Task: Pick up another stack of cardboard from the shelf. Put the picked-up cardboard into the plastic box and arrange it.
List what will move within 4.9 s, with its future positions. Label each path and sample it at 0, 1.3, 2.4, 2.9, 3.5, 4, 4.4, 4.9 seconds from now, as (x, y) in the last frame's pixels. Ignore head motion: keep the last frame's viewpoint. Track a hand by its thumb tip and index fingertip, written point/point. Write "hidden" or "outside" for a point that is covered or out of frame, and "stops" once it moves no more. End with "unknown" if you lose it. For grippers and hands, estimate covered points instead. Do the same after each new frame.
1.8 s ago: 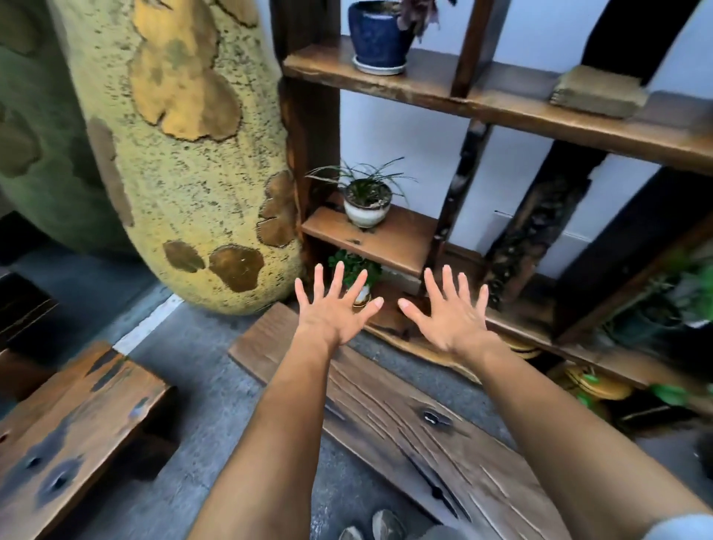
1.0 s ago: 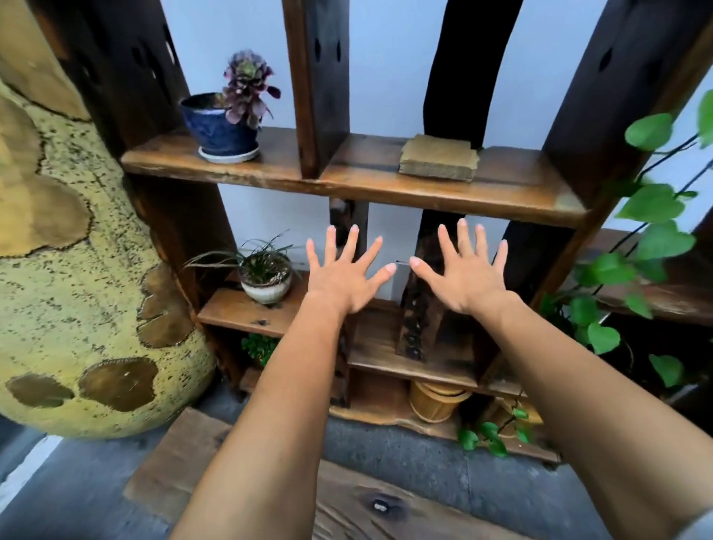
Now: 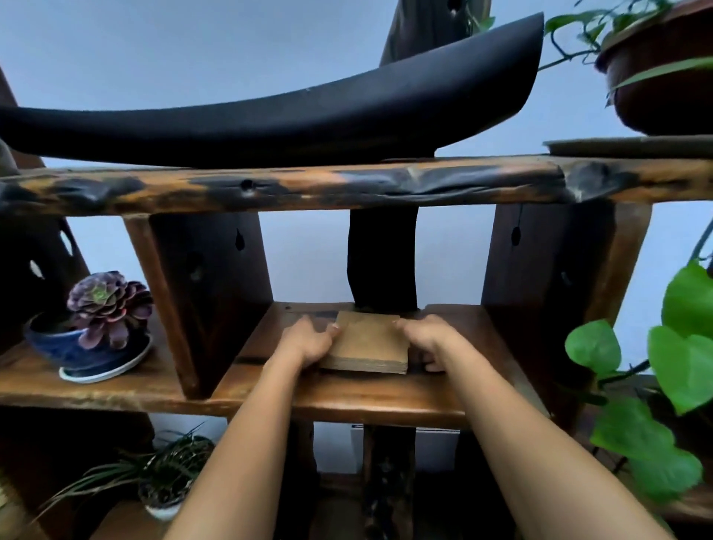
stack of brown die-cut cardboard: (367, 341) (371, 326) (379, 333) (398, 384) outside outside outside outside
left hand: (339, 321)/(310, 321) (326, 297)/(341, 301) (329, 295)/(355, 316) (385, 380)/(367, 363) outside/(321, 504) outside outside outside
right hand: (394, 321)/(411, 330) (411, 294)/(391, 302) (385, 331)/(400, 323) (405, 374)/(416, 371) outside/(398, 537) outside outside unknown

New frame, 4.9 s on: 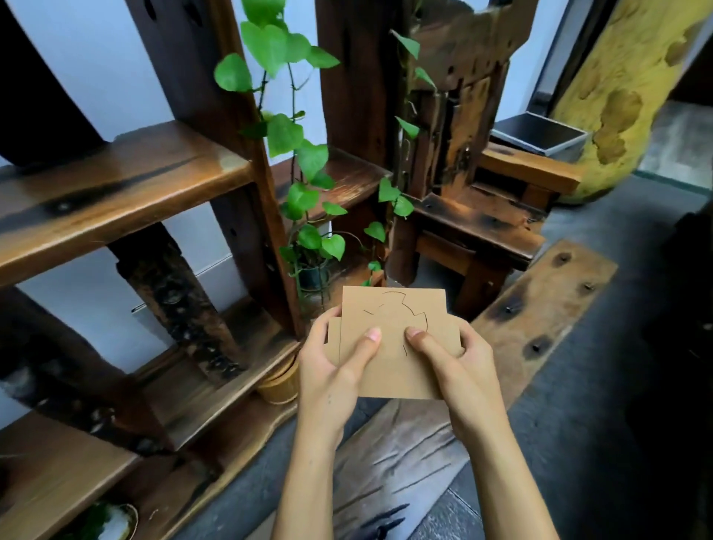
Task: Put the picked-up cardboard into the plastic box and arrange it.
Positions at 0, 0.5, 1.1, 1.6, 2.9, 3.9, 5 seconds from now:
stack of brown die-cut cardboard: (393, 341) (577, 383) outside outside hidden hidden hidden
left hand: (376, 334)/(350, 309) (556, 371)/(529, 339) outside outside unknown
right hand: (412, 335)/(419, 319) (609, 383)/(606, 365) outside outside unknown

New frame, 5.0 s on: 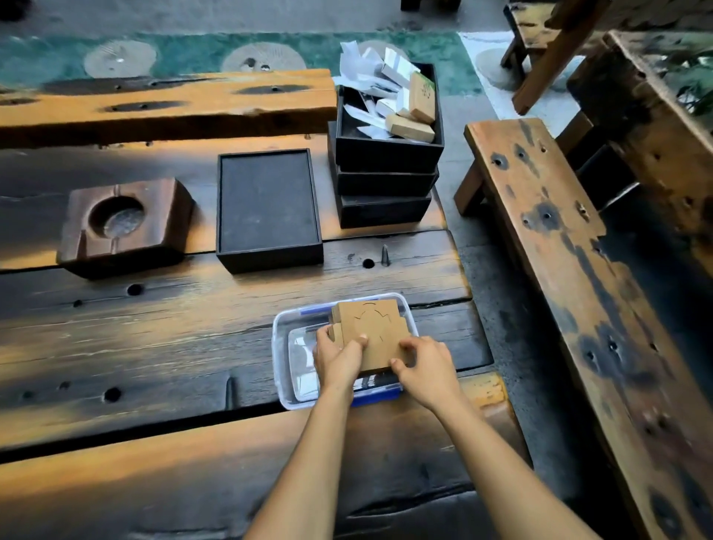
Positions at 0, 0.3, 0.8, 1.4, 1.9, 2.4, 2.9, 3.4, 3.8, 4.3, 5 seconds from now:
stack of brown die-cut cardboard: (370, 333) (369, 334) (372, 335) (358, 335) (345, 344) (346, 346) (345, 342) (339, 337) (344, 350) (357, 351) (362, 345)
left hand: (363, 336)/(342, 328) (360, 337)/(317, 328) (370, 343)/(360, 338) (356, 376)/(325, 322) (342, 376)/(312, 328) (333, 373)/(314, 324) (332, 376)/(314, 334) (335, 380)/(302, 334) (336, 365)/(327, 353) (353, 363)/(336, 356) (353, 350)/(306, 335)
right hand: (392, 358)/(401, 344) (390, 360)/(398, 341) (392, 359)/(400, 341) (378, 367)/(383, 301) (357, 373)/(355, 317) (359, 375)/(359, 325) (361, 361)/(359, 326) (362, 365)/(356, 303) (367, 350)/(364, 328) (389, 353)/(395, 319) (390, 361)/(388, 330)

